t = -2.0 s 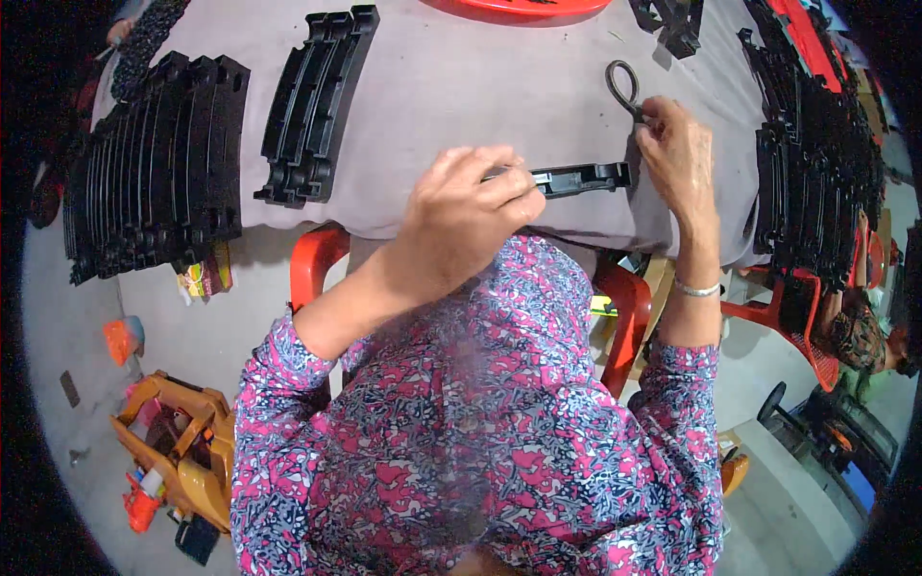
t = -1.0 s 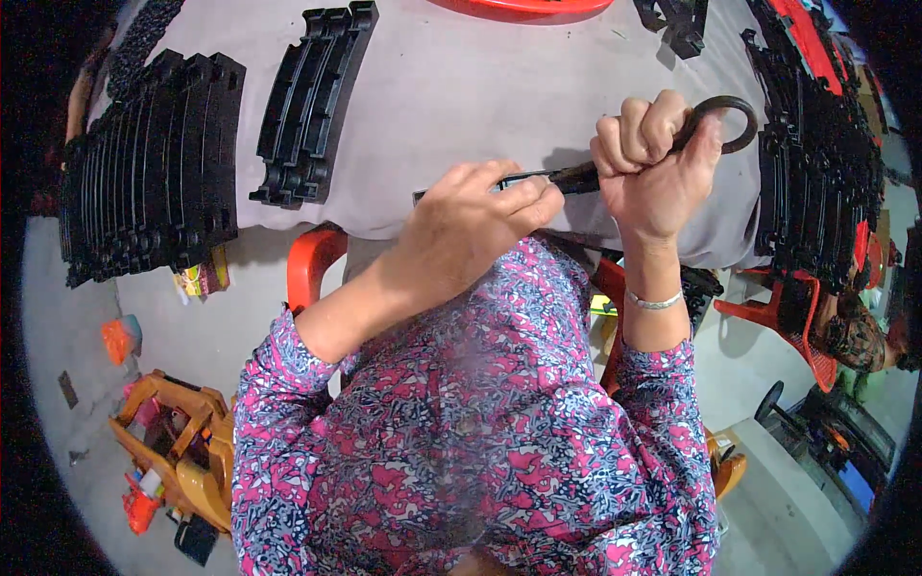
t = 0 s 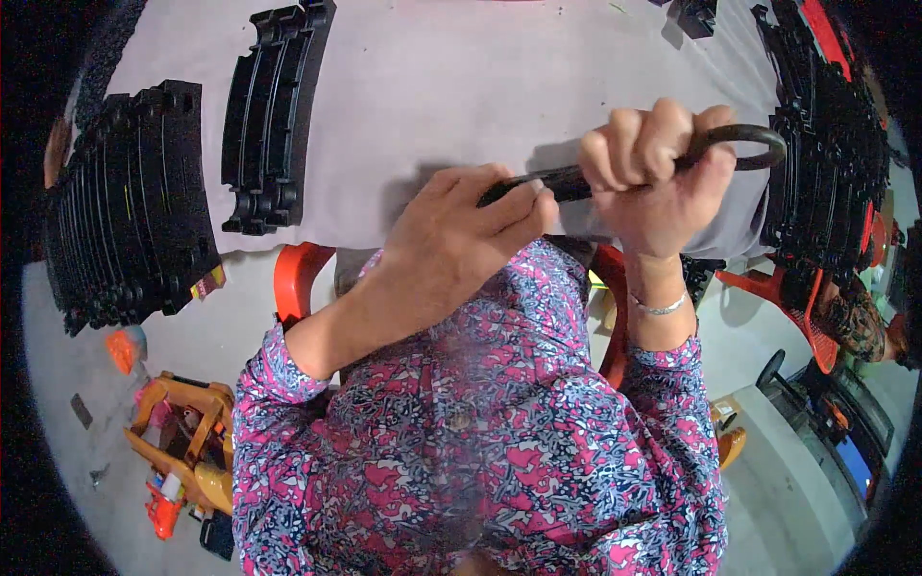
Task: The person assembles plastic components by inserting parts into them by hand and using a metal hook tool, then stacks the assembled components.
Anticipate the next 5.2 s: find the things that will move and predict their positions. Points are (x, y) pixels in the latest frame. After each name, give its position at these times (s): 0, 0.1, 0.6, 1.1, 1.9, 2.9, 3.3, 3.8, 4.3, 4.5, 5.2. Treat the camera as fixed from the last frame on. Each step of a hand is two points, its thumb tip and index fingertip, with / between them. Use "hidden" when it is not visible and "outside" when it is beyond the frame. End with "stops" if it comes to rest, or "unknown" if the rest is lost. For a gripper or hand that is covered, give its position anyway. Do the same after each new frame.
metal hook tool with loop handle: (655, 163) (663, 166) (663, 167) (662, 169) (661, 168) (706, 151) (630, 162) (550, 222) (724, 195) (687, 162) (658, 155)
black curved plastic component: (519, 189) (518, 188) (517, 185) (515, 186) (518, 188) (527, 179) (517, 175) (519, 158) (506, 171) (511, 171) (507, 179)
left hand: (508, 242)/(546, 208) (510, 240)/(544, 205) (504, 236)/(539, 201) (506, 234)/(540, 200) (511, 235)/(543, 204) (508, 210)/(536, 190) (442, 179)/(472, 146) (507, 126)/(522, 74) (468, 197)/(493, 151) (482, 196)/(507, 158) (505, 218)/(521, 199)
right hand: (732, 135)/(655, 165) (743, 143)/(672, 167) (741, 151)/(684, 164) (741, 148)/(698, 150) (736, 144)/(704, 138) (744, 91)/(706, 145) (611, 165)/(598, 146) (531, 214)/(500, 219) (820, 177)/(758, 201) (791, 146)/(719, 161) (743, 123)/(676, 147)

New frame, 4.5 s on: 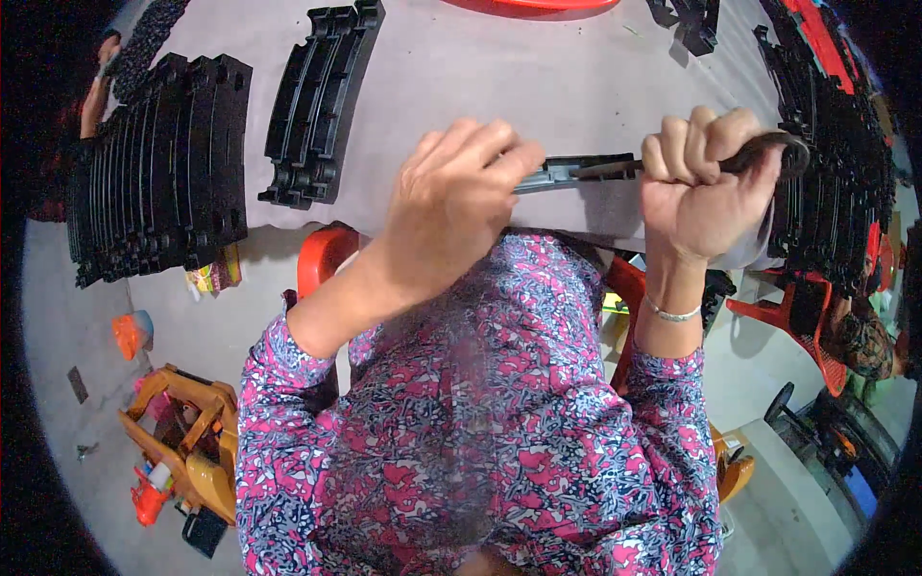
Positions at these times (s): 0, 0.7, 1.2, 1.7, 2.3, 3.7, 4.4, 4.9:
metal hook tool with loop handle: (694, 164) (668, 161) (663, 155) (662, 154) (659, 156) (652, 137) stops
black curved plastic component: (533, 174) (529, 184) (525, 177) (524, 182) (524, 185) (484, 149) (482, 122) (469, 111)
left hand: (505, 197)/(530, 161) (526, 221)/(541, 203) (524, 220)/(546, 196) (519, 226)/(544, 205) (527, 221)/(545, 201) (462, 191)/(454, 158) (474, 166)/(461, 132) (466, 163)/(456, 124)
right hand: (787, 143)/(722, 160) (743, 128)/(684, 151) (737, 123)/(671, 152) (725, 120)/(668, 154) (720, 116)/(669, 151) (484, 146)/(521, 112) (477, 133)/(502, 88) (459, 124)/(475, 58)

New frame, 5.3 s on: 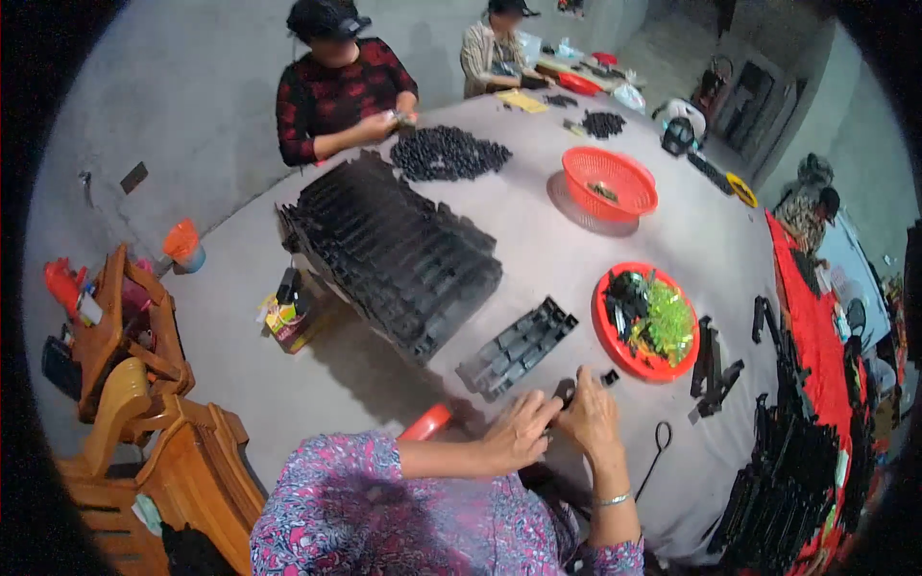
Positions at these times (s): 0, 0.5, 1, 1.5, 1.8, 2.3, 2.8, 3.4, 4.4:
black curved plastic component: (565, 393) (546, 382) (546, 359) stops
black curved plastic component: (720, 389) (720, 389) (720, 389) (720, 389) (723, 370) (731, 383) (606, 403) (590, 436) (590, 438)
left hand: (544, 438)/(557, 403) (522, 470)/(537, 460) (518, 471)/(535, 465) (519, 470)/(531, 463) (519, 470)/(530, 465) (522, 470)/(531, 467) (555, 442)/(571, 430) (574, 435)/(595, 417) (575, 441)/(594, 421)
right hand: (555, 405)/(582, 377) (541, 385)/(561, 357) (541, 363)/(559, 333) (580, 367)/(595, 351) (692, 380)/(711, 370) (714, 406)/(724, 413) (617, 449)/(635, 432) (643, 443)/(650, 429) (678, 351)/(684, 348)

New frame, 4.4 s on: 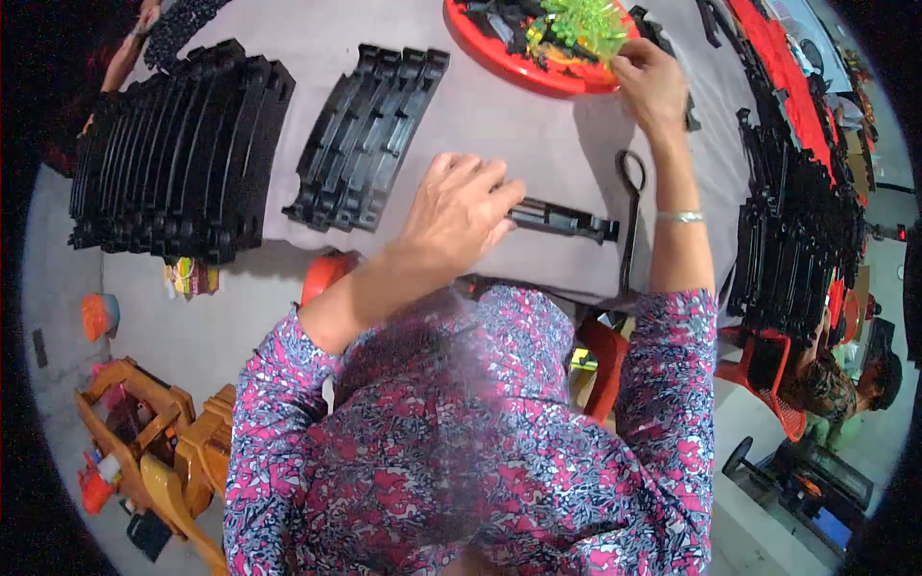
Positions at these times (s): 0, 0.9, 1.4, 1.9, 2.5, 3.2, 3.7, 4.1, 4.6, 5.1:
green level vial: (611, 60) (523, 204) (530, 200) (531, 204) (516, 200) stops
left hand: (506, 225)/(519, 190) (508, 220)/(531, 166) (525, 205)/(532, 186) (514, 200)/(521, 182) (504, 198)/(514, 176) (486, 216)/(510, 179) (482, 209)/(509, 175) (508, 233)/(536, 169) (496, 225)/(538, 185) (482, 219)/(517, 169)
right hand: (612, 59)/(618, 55) (544, 215)/(549, 207) (540, 208)/(548, 207) (554, 219)/(560, 207) (525, 225)/(523, 209) (538, 223)/(539, 203) (532, 223)/(534, 206) (544, 230)/(546, 213) (535, 229)/(537, 211) (536, 228)/(540, 207)

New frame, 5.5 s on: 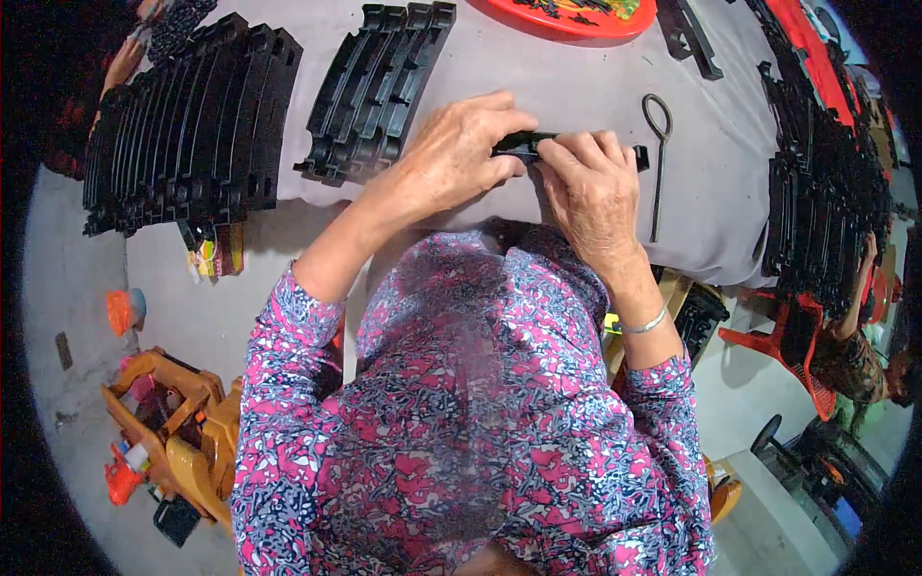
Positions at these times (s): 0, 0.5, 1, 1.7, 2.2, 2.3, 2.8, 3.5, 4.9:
metal hook tool with loop handle: (661, 158) (661, 158) (662, 157) (659, 127) (685, 140) (708, 136) (666, 124) (654, 134) (632, 112)
black curved plastic component: (536, 147) (546, 153) (553, 152) (561, 156) (553, 156) (553, 157) (553, 156) (549, 158) (554, 168)
left hand: (516, 167)/(528, 124) (512, 166)/(523, 128) (527, 174)/(535, 131) (543, 172)/(555, 138) (542, 171)/(556, 142) (541, 172)/(557, 142) (545, 170)/(559, 136) (554, 180)/(554, 143) (514, 182)/(536, 148)
right hand: (546, 172)/(543, 153) (584, 164)/(588, 145) (668, 156)/(673, 149) (647, 125)/(658, 112) (681, 131)/(677, 124) (717, 123)/(704, 112) (706, 72)/(689, 126) (678, 103)/(667, 152) (531, 4)/outside

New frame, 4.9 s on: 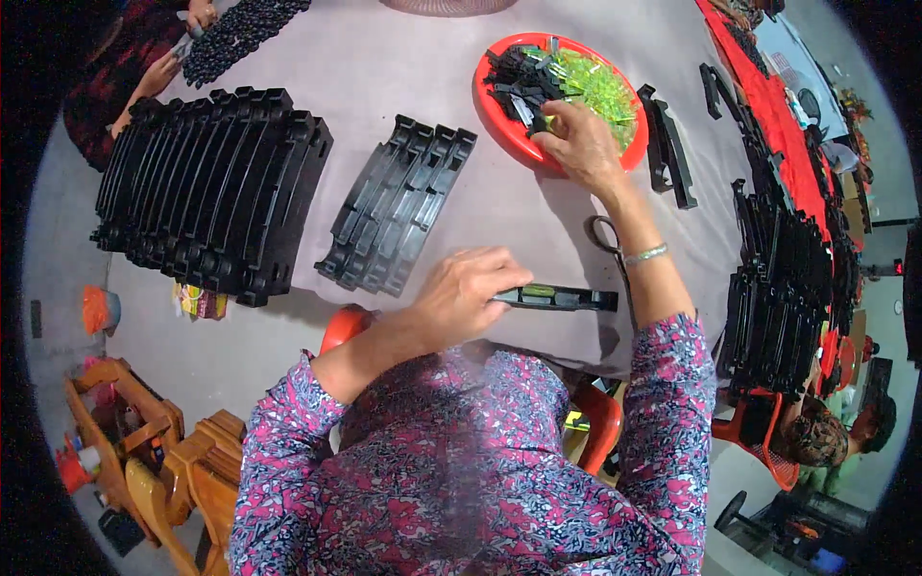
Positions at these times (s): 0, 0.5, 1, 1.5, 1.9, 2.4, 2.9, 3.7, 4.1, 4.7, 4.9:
small black plastic strip: hidden (534, 121) (572, 203) (551, 260) (554, 276) (550, 288) (538, 289) (541, 289) (542, 287) (531, 285) (529, 285)
left hand: (500, 303)/(522, 276) (499, 303)/(523, 275) (514, 276)/(521, 229) (541, 266)/(546, 244) (541, 288)/(549, 256) (506, 301)/(526, 258) (512, 301)/(529, 257) (503, 305)/(520, 292) (503, 303)/(519, 292) stops
right hand: (538, 133)/(546, 115) (543, 134)/(538, 123) (596, 199)/(588, 222) (564, 256)/(564, 258) (567, 271)/(570, 269) (572, 287)/(574, 287) (562, 286)/(565, 284) (564, 286)/(574, 283) (566, 287)/(572, 281) (534, 309)/(532, 296) (532, 309)/(533, 299)

